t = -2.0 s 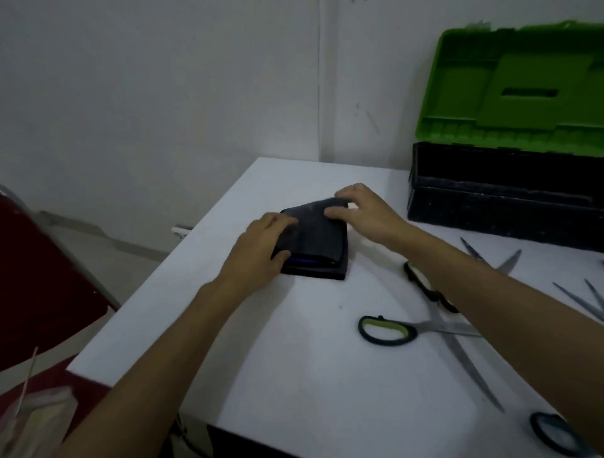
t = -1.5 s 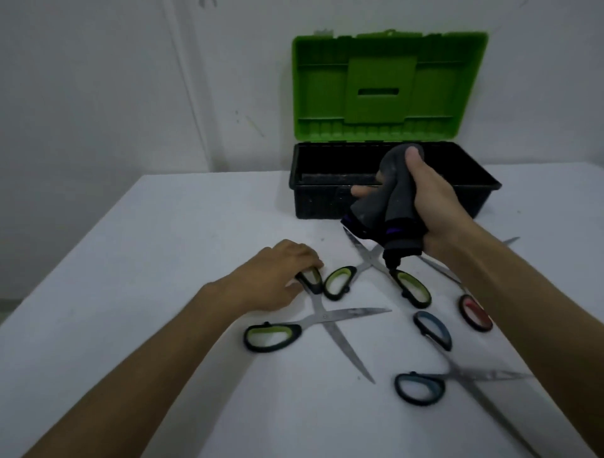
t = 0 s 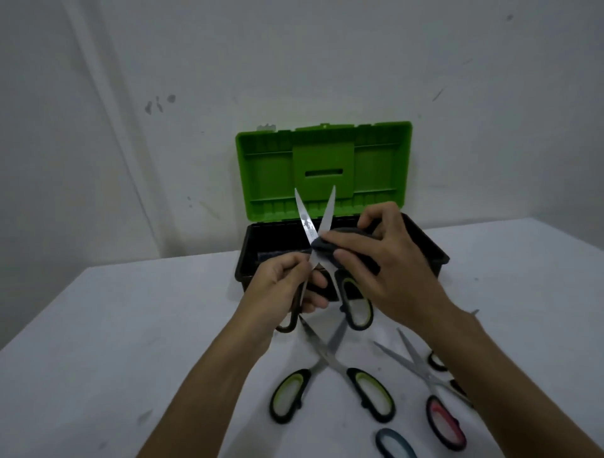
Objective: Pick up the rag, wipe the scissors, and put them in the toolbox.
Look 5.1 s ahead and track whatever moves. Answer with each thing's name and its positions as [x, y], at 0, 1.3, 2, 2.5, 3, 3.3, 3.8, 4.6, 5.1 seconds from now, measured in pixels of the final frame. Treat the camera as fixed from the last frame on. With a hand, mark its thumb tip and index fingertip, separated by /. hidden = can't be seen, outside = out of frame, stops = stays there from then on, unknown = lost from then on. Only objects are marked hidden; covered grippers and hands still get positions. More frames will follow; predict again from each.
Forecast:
dark gray rag: [347, 246] [309, 246] [333, 233] [334, 243] [345, 236] [380, 216] [373, 223] [346, 270] [339, 278]
large scissors with black and green handles: [316, 255] [284, 261] [280, 259] [287, 255] [291, 251] [282, 251] [293, 268] [299, 279] [304, 285]
left hand: [310, 261]/[323, 273] [295, 257]/[273, 281] [293, 258]/[272, 279] [298, 250]/[281, 276] [300, 253]/[277, 275] [293, 251]/[269, 278] [300, 266]/[279, 266] [305, 281]/[274, 264] [312, 289]/[293, 309]
right hand: [339, 247]/[332, 226] [308, 260]/[295, 232] [329, 238]/[316, 207] [322, 246]/[310, 211] [334, 240]/[317, 202] [364, 211]/[363, 168] [352, 223]/[346, 177] [321, 260]/[300, 236] [312, 254]/[300, 233]

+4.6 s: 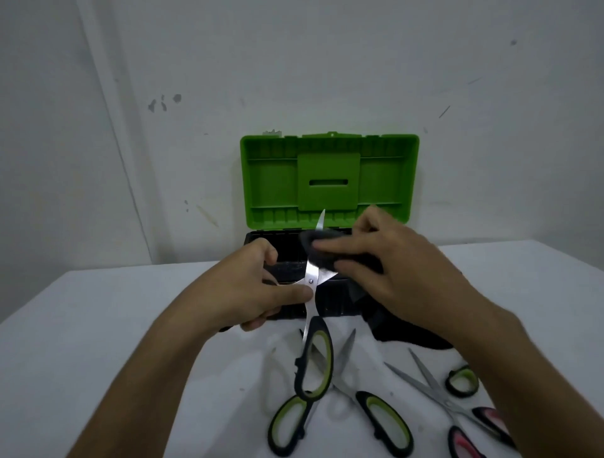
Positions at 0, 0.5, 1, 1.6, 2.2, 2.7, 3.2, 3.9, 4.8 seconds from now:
dark gray rag: [363, 274] [353, 284] [370, 265] [385, 256] [362, 290] [369, 275] [430, 235] [342, 293] [367, 284]
large scissors with black and green handles: [311, 281] [316, 288] [319, 295] [316, 279] [307, 258] [307, 256] [283, 232] [291, 237] [285, 252]
left hand: [315, 286]/[281, 267] [323, 295]/[301, 318] [325, 299]/[303, 322] [322, 283]/[300, 310] [315, 259]/[296, 290] [314, 260]/[295, 290] [276, 234]/[281, 250] [291, 247]/[289, 258] [271, 253]/[272, 262]
right hand: [334, 263]/[311, 236] [324, 257]/[311, 234] [344, 241]/[334, 214] [366, 226]/[361, 199] [333, 254]/[319, 224] [348, 235]/[342, 204] [423, 176]/[421, 143] [312, 262]/[300, 228] [345, 246]/[336, 216]

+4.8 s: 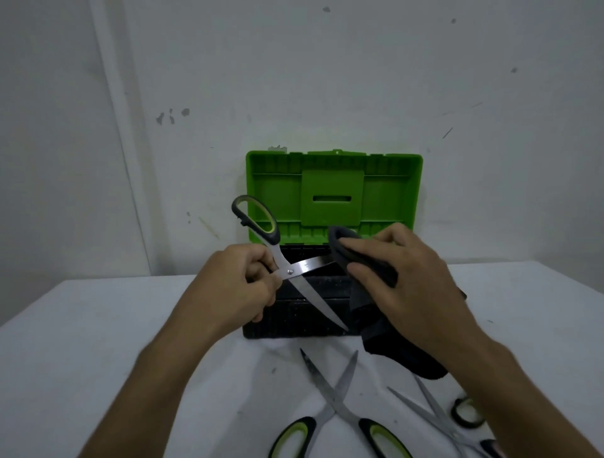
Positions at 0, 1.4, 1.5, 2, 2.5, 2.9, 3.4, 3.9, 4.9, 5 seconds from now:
dark gray rag: [373, 307] [355, 333] [355, 339] [360, 363] [333, 345] [336, 349] [336, 337] [336, 356] [346, 330] [343, 329]
large scissors with black and green handles: [290, 271] [293, 282] [292, 285] [280, 282] [280, 289] [288, 292] [280, 284] [268, 271] [304, 272] [304, 275]
left hand: [275, 272]/[276, 281] [283, 292]/[280, 303] [276, 288]/[272, 296] [267, 284]/[264, 295] [274, 284]/[272, 296] [276, 291]/[277, 301] [266, 285]/[271, 293] [261, 266]/[261, 275] [300, 269]/[297, 281] [296, 273]/[292, 283]
right hand: [350, 267]/[342, 235] [320, 304]/[303, 262] [321, 316]/[297, 292] [317, 343]/[289, 324] [308, 352]/[286, 335] [313, 349]/[284, 330] [319, 340]/[299, 322] [319, 347]/[311, 324] [330, 272]/[336, 256] [330, 276]/[334, 261]

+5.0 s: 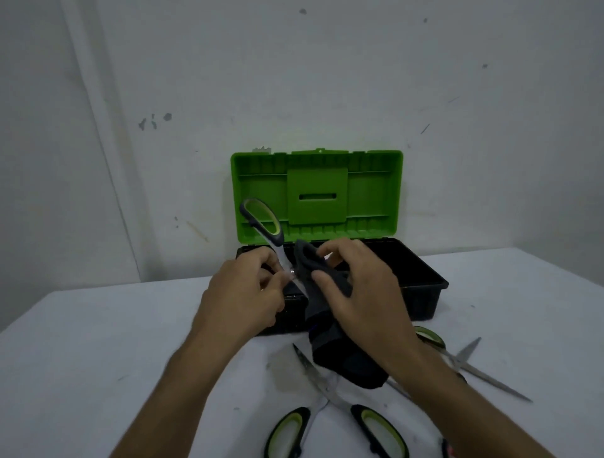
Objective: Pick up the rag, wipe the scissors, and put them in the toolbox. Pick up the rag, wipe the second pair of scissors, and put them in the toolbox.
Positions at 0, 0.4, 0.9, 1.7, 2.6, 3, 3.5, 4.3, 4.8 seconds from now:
dark gray rag: [332, 321] [335, 324] [347, 317] [375, 293] [264, 368] [209, 408] [209, 408] [209, 408] [206, 414]
large scissors with black and green handles: [292, 271] [302, 264] [298, 266] [290, 266] [143, 272] [155, 284] [279, 234] [277, 259] [282, 293]
left hand: [284, 270]/[281, 280] [299, 273]/[299, 281] [291, 267]/[286, 281] [290, 272]/[288, 281] [186, 253]/[199, 274] [200, 263]/[212, 276] [248, 242]/[247, 241] [259, 260]/[251, 269] [170, 344]/[183, 353]
right hand: [316, 271]/[320, 257] [318, 268]/[323, 254] [320, 277]/[330, 247] [361, 241]/[376, 229] [226, 313]/[242, 300] [217, 300]/[209, 324] [315, 255]/[320, 250] [294, 273]/[305, 274] [194, 405]/[210, 358]

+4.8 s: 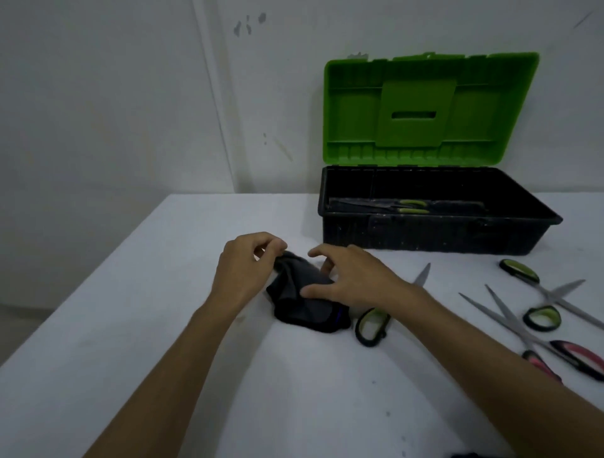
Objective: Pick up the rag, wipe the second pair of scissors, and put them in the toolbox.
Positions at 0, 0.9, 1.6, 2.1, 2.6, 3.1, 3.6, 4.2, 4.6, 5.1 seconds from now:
dark gray rag: [304, 297] [446, 259] [413, 196] [409, 178] [442, 164] [417, 181] [413, 174] [450, 173] [463, 170] [427, 181]
large scissors with black and green handles: [396, 307] [403, 298] [340, 249] [366, 195] [373, 189] [377, 189] [379, 177] [385, 188] [384, 187] [407, 226]
left hand: [278, 240]/[287, 249] [385, 306]/[376, 296] [324, 256]/[325, 259] [373, 186]/[346, 208] [389, 194]/[346, 207] [391, 194]/[344, 204] [393, 183]/[341, 196] [404, 194]/[364, 193] [399, 196]/[351, 208] [417, 240]/[373, 197]
right hand: [299, 288]/[307, 257] [453, 229]/[483, 239] [406, 204]/[429, 165] [396, 194]/[406, 136] [437, 151]/[450, 114] [405, 186]/[405, 143] [402, 175]/[401, 133] [439, 165]/[453, 124] [454, 160]/[468, 120] [420, 176]/[419, 134]

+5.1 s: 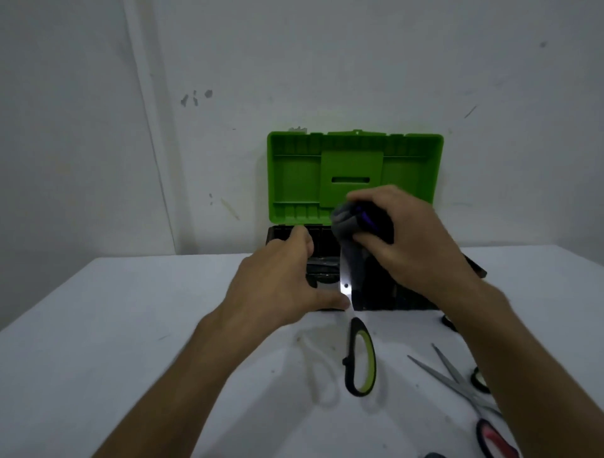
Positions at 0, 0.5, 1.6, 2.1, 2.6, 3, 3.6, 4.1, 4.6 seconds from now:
dark gray rag: [361, 241] [377, 245] [408, 214] [382, 229] [355, 270] [346, 287] [356, 251] [345, 255] [349, 246]
large scissors with black and green handles: [346, 286] [345, 299] [329, 254] [301, 222] [308, 240] [295, 235] [292, 238] [317, 246] [313, 240]
left hand: [355, 302]/[309, 258] [353, 312]/[307, 308] [322, 257]/[285, 260] [292, 224]/[292, 239] [306, 242]/[300, 257] [290, 235]/[287, 252] [290, 237]/[289, 256] [313, 246]/[308, 266] [309, 242]/[314, 251]
right hand: [354, 236]/[349, 197] [367, 232]/[368, 197] [397, 187]/[408, 150] [368, 214]/[361, 172] [344, 277]/[321, 248] [340, 294]/[313, 270] [347, 244]/[341, 201] [339, 241]/[343, 203] [343, 233]/[355, 203]

